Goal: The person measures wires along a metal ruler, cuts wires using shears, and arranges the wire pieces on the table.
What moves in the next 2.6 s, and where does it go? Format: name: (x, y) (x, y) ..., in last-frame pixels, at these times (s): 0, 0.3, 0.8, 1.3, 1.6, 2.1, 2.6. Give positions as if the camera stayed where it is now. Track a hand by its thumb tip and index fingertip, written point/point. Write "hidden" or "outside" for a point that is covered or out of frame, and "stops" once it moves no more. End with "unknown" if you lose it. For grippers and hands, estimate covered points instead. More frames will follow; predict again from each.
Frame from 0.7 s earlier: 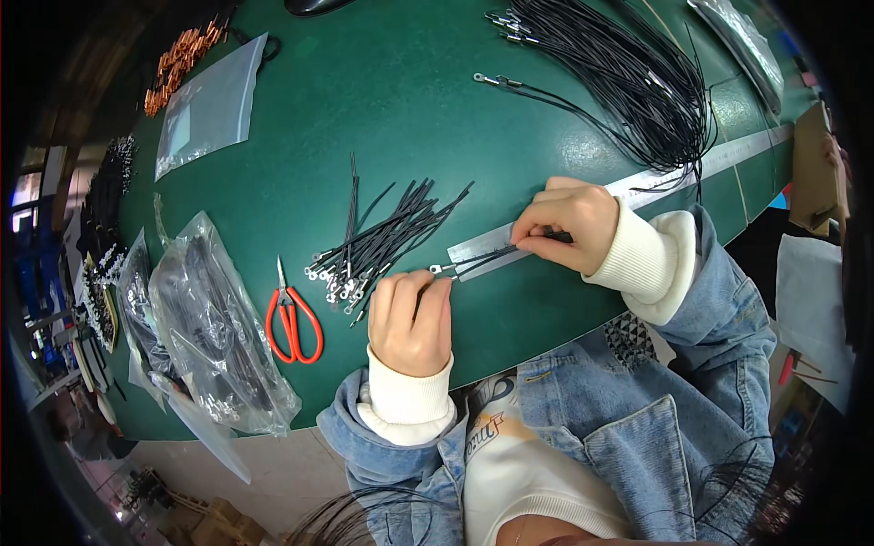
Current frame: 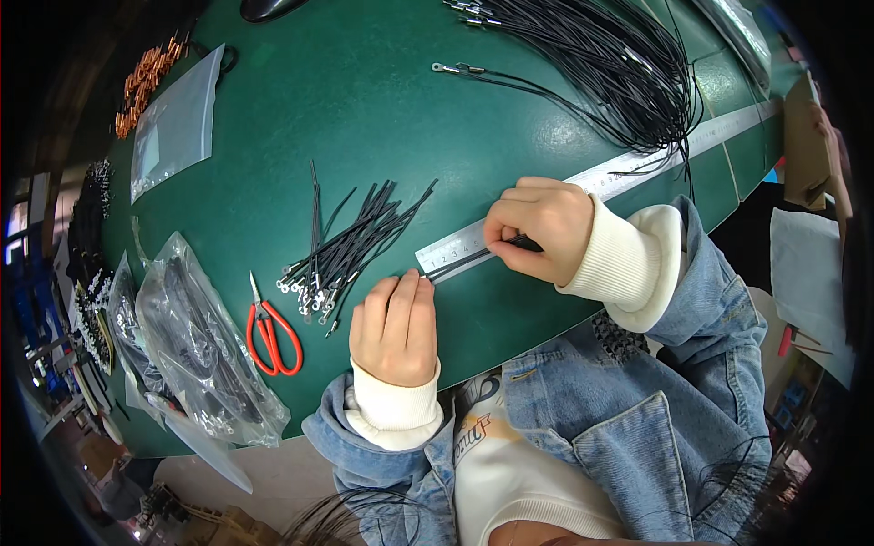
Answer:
pair of short black wires with ring terminals: (462, 263) (459, 265) (454, 267) (460, 263) (483, 254) (482, 254) hidden
left hand: (422, 299)/(419, 280) (419, 300)/(421, 284) (417, 300)/(419, 284) (420, 292)/(421, 273) (436, 299)/(436, 284) (442, 304)/(438, 301) (358, 315)/(326, 303)
right hand: (503, 245)/(501, 240) (511, 297)/(490, 273) (483, 341)/(456, 262) (507, 328)/(479, 247) (542, 279)/(520, 247) (555, 263)/(534, 253) (423, 266)/(325, 239)

